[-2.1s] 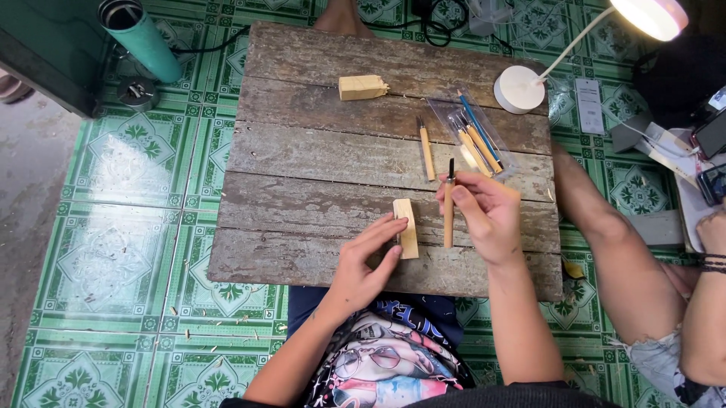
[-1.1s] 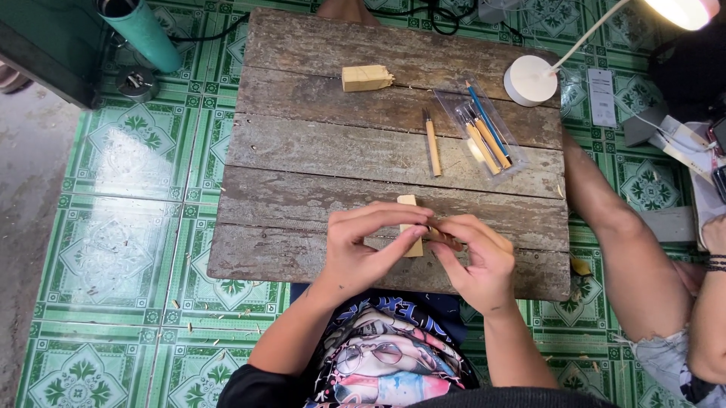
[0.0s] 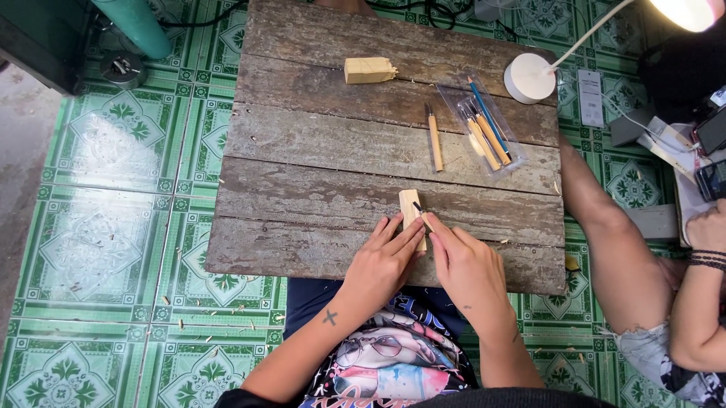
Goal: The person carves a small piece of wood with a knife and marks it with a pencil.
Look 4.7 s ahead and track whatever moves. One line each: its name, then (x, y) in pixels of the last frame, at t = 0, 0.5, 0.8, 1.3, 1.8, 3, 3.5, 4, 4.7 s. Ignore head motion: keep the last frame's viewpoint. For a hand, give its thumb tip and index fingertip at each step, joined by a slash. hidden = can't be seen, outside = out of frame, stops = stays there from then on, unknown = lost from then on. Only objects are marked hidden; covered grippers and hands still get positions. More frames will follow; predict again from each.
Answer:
wooden-handled carving knife: (431, 227) (424, 221) (422, 219) (417, 203) (420, 211) (418, 212) (412, 206) (412, 204) (417, 214)
left hand: (422, 252)/(425, 230) (421, 253)/(424, 234) (415, 255)/(424, 235) (413, 252)/(423, 233) (415, 251)/(423, 234) (407, 253)/(418, 231) stops
right hand: (434, 237)/(426, 218) (428, 244)/(418, 219) (426, 243)/(418, 216) (419, 224)/(413, 201) (425, 237)/(415, 207) (422, 237)/(412, 209) (416, 231)/(408, 200) (415, 231)/(409, 199) (422, 240)/(413, 212)

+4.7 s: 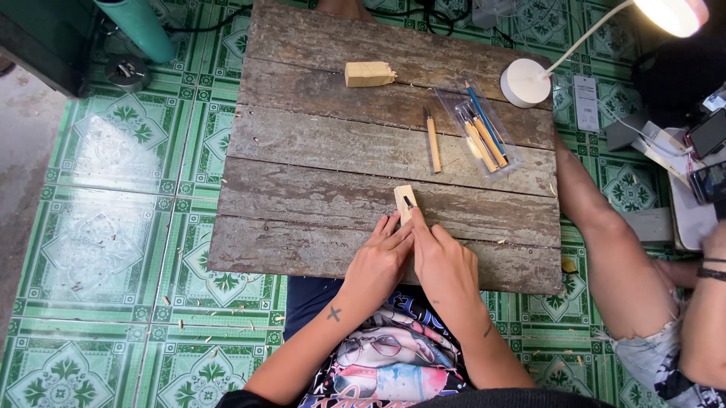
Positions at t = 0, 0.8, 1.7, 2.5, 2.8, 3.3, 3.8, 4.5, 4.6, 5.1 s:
smooth rectangular wood block: (406, 213) (403, 212) (406, 213) (403, 201) (408, 204) (424, 162) (427, 133) stops
wooden-handled carving knife: (415, 213) (409, 207) (416, 213) (452, 206) (460, 203) (478, 157) (454, 118) (460, 128) stops
left hand: (406, 252)/(416, 231) (407, 251)/(414, 232) (408, 250)/(417, 232) (407, 242)/(415, 218) (422, 237)/(397, 188) (419, 187)/(422, 160) (444, 149)/(434, 100) (426, 154)/(432, 108) stops
right hand: (419, 239)/(411, 212) (415, 232)/(407, 205) (420, 236)/(409, 212) (456, 217)/(446, 196) (469, 215)/(456, 197) (488, 168)/(477, 149) (437, 132)/(447, 99) (429, 135)/(442, 112) (431, 135)/(442, 116) (440, 131)/(449, 110)

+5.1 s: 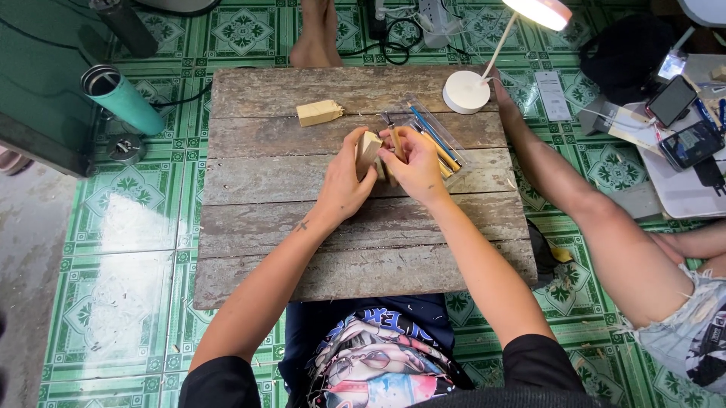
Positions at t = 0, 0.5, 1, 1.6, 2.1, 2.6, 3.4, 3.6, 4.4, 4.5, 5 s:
smooth rectangular wood block: (368, 154) (361, 152) (349, 156) (345, 150) (356, 148) (353, 151) (364, 136) (365, 136) (358, 149) (357, 150) (370, 181)
wooden-handled carving knife: (397, 143) (398, 146) (382, 153) (372, 158) (374, 155) (378, 148) (406, 142) (409, 141) (384, 160) (385, 161) (389, 157)
left hand: (370, 168)/(366, 131) (369, 160)/(359, 127) (351, 154)/(354, 127) (361, 157)/(355, 119) (371, 149)/(364, 122) (358, 149)/(354, 125) (351, 138)/(344, 117) (348, 136)/(345, 118) (345, 133)/(345, 121) (344, 134)/(346, 123) (364, 164)/(366, 152)
right hand: (379, 149)/(382, 130) (382, 155)/(383, 133) (377, 155)/(368, 142) (372, 161)/(364, 151) (372, 160)/(367, 151) (380, 153)/(371, 133) (377, 151)/(389, 131) (381, 146)/(394, 130) (364, 168)/(379, 145) (363, 170)/(378, 147) (380, 156)/(373, 141)

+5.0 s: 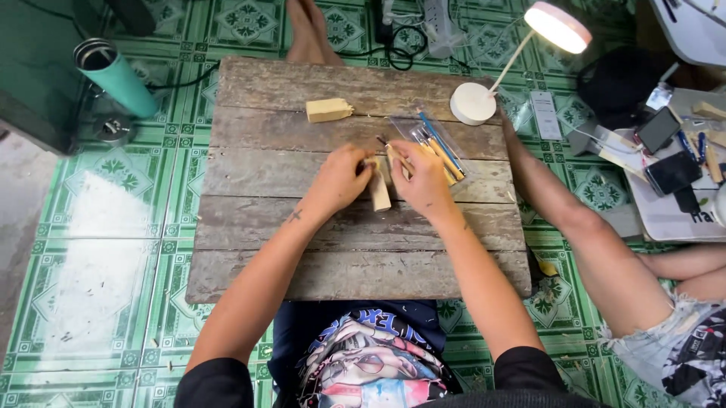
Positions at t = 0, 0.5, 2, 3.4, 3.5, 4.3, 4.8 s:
smooth rectangular wood block: (378, 184) (373, 183) (371, 200) stops
wooden-handled carving knife: (400, 162) (394, 179) (383, 195) (377, 183) (380, 193) (382, 195) (381, 202)
left hand: (373, 167)/(375, 155) (380, 232)/(385, 203) (385, 247)/(387, 215) stops
right hand: (391, 159)/(386, 144) (395, 185)/(387, 173) (388, 212)/(381, 190) (377, 195)/(374, 180) (381, 206)/(376, 190) (385, 211)/(377, 192) (384, 213)/(380, 189)

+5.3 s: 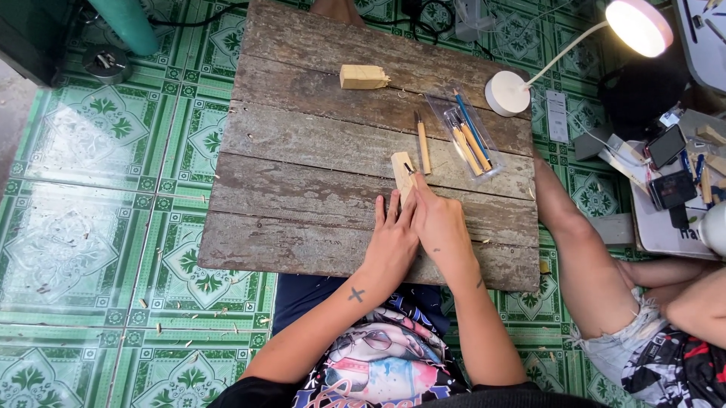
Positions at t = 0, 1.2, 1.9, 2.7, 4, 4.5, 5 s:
wooden-handled carving knife: (415, 180) (414, 175) (413, 173) (410, 163) (409, 161) (416, 177) (413, 173)
right hand: (421, 194)/(413, 173) (416, 197)/(413, 174) (417, 190)/(413, 171) (410, 184)/(407, 164) (414, 179)/(408, 159) (423, 197)/(417, 176) (417, 197)/(414, 168)

